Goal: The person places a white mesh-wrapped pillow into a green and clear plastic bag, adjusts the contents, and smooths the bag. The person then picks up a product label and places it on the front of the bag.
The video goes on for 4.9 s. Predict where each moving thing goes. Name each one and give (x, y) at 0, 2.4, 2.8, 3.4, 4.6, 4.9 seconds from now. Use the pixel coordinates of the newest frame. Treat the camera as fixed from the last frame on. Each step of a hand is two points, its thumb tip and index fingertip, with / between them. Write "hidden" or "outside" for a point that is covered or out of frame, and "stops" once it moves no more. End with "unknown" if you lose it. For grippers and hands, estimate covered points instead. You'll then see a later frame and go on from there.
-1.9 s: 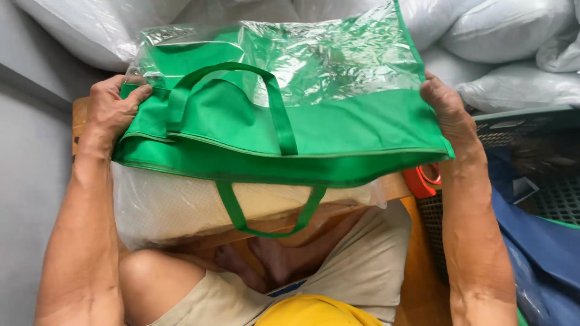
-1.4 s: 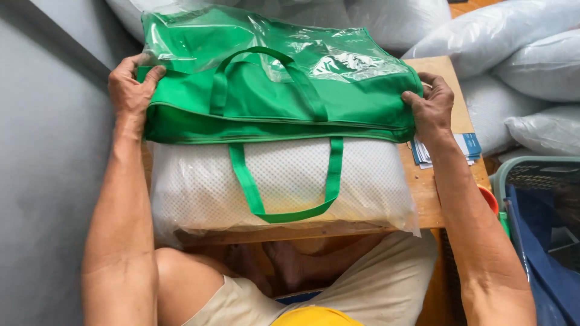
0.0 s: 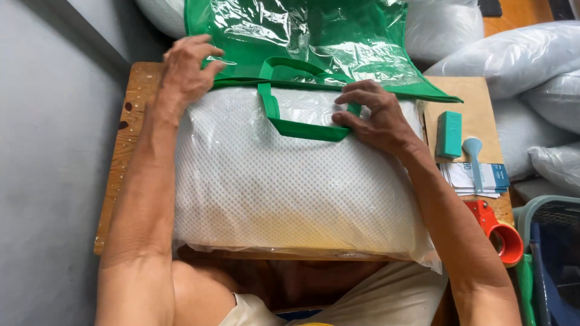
green and clear plastic carry bag: (304, 45) (297, 45) (297, 45) (280, 43) (234, 58) (237, 61)
white mesh pillow in plastic wrap: (299, 172) (299, 172) (290, 176) (288, 182) (308, 186) (308, 186)
left hand: (223, 65)/(223, 55) (241, 26)/(227, 25) (213, 25)/(211, 23) (180, 51)/(184, 51) (213, 88)/(216, 80) (207, 92)/(185, 78)
right hand: (334, 116)/(336, 104) (282, 82)/(300, 84) (275, 99)/(302, 85) (318, 142)/(367, 122) (361, 83)/(403, 51) (394, 99)/(394, 100)

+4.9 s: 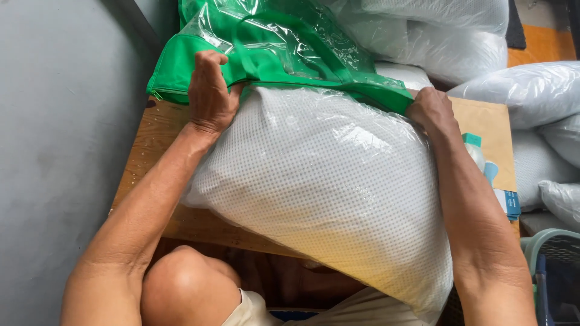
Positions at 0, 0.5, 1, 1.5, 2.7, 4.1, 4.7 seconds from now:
green and clear plastic carry bag: (276, 54) (284, 55) (288, 51) (287, 50) (285, 43) (277, 61) (272, 59)
white mesh pillow in plastic wrap: (326, 186) (326, 186) (326, 186) (326, 178) (316, 178) (331, 189) (324, 188)
left hand: (243, 80)/(227, 63) (238, 89)/(227, 91) (253, 50)/(236, 63) (257, 38)/(242, 56) (260, 66)/(253, 69) (268, 115)/(264, 81) (422, 156)/(388, 128)
right hand: (420, 111)/(419, 113) (443, 106)/(443, 99) (342, 91)/(360, 108) (302, 113)/(322, 97) (299, 122)/(296, 102) (412, 104)/(414, 102) (432, 108)/(439, 90)

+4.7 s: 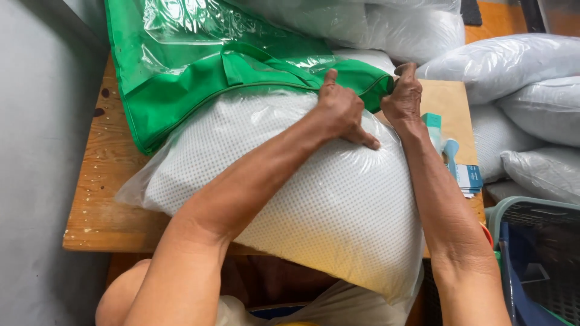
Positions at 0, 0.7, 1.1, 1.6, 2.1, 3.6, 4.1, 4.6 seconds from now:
green and clear plastic carry bag: (227, 59) (243, 65) (250, 60) (245, 57) (247, 58) (290, 76) (275, 77) (272, 81)
white mesh pillow in plastic wrap: (295, 186) (294, 191) (299, 191) (288, 171) (283, 164) (280, 173) (276, 175) (278, 178)
left hand: (383, 144)/(349, 120) (392, 146)/(371, 106) (377, 139)/(343, 119) (355, 112)/(313, 99) (337, 103)/(304, 88) (233, 80)/(218, 59) (141, 131)/(153, 110) (156, 144)/(159, 129)
right hand: (392, 95)/(397, 76) (415, 88)/(411, 80) (422, 100)/(417, 86) (419, 102)/(412, 92) (418, 106)/(419, 116) (399, 153)/(401, 161) (406, 152)/(399, 149) (414, 150)/(406, 155)

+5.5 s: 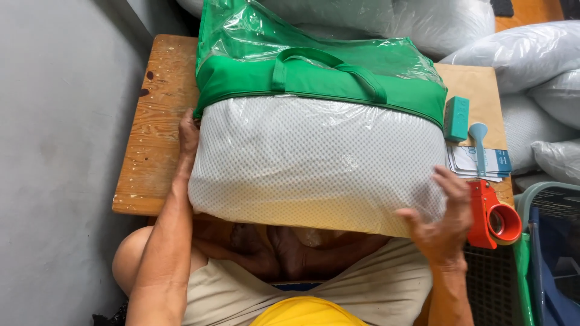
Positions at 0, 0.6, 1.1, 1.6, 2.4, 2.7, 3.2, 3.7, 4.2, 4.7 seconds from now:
green and clear plastic carry bag: (313, 65) (306, 52) (309, 42) (316, 41) (310, 45) (312, 39) (305, 54) (309, 75) (312, 80) (314, 82)
white mesh pillow in plastic wrap: (317, 154) (315, 143) (325, 129) (333, 123) (321, 120) (317, 116) (305, 132) (310, 164) (313, 169) (317, 173)
left hand: (207, 119)/(203, 119) (213, 114)/(211, 117) (236, 126)/(238, 128) (247, 161)/(248, 158) (275, 163)/(268, 160) (278, 156)/(268, 163) (280, 202)/(272, 193) (300, 281)/(305, 254) (416, 247)/(445, 179) (421, 227)/(426, 164)
right hand: (396, 212)/(431, 176) (293, 184)/(290, 151) (299, 157)/(295, 131) (312, 138)/(300, 133) (293, 138)/(286, 136) (292, 130)/(283, 130) (284, 157)/(269, 153) (296, 251)/(283, 210) (442, 131)/(438, 125) (427, 126)/(427, 125)

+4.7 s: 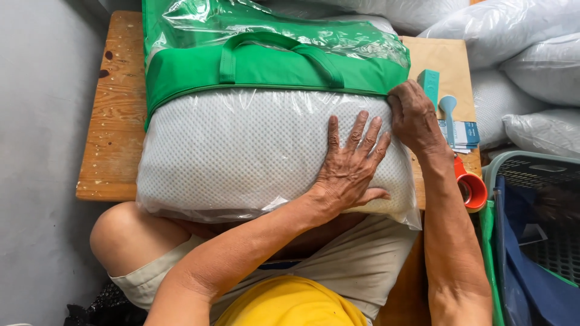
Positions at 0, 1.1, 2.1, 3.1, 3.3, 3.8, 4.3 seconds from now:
green and clear plastic carry bag: (276, 54) (274, 53) (268, 52) (270, 55) (267, 52) (279, 52) (290, 50)
white mesh pillow in plastic wrap: (276, 145) (283, 145) (287, 134) (274, 134) (269, 133) (270, 130) (278, 124)
left hand: (385, 196)/(387, 133) (148, 112)/(149, 91) (141, 119)/(144, 121) (435, 115)/(431, 117) (428, 109)/(420, 109) (427, 122)/(424, 128) (413, 119)/(417, 92)
right hand: (391, 95)/(391, 95) (187, 232)/(127, 186) (179, 140)/(161, 110) (377, 175)/(408, 148) (376, 173)/(410, 146) (382, 154)/(396, 138) (390, 149)/(426, 130)

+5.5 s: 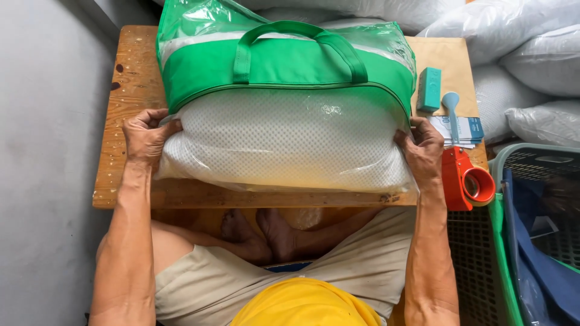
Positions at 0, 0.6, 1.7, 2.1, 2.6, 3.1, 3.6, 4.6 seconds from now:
green and clear plastic carry bag: (288, 54) (289, 52) (285, 48) (284, 52) (283, 55) (287, 47) (284, 40) (288, 53)
white mesh pillow in plastic wrap: (285, 127) (286, 126) (287, 121) (287, 122) (288, 120) (287, 115) (283, 99) (286, 115)
left hand: (184, 121)/(169, 110) (163, 119)/(163, 115) (187, 130)/(176, 115) (180, 115)/(164, 118) (163, 132)/(161, 107) (196, 133)/(177, 118) (193, 109)/(161, 119) (176, 124)/(170, 92)
right hand: (394, 131)/(401, 120) (431, 132)/(417, 117) (386, 140)/(397, 110) (399, 133)/(404, 129) (431, 145)/(420, 117) (375, 149)/(400, 114) (369, 115)/(395, 119) (402, 150)/(401, 110)

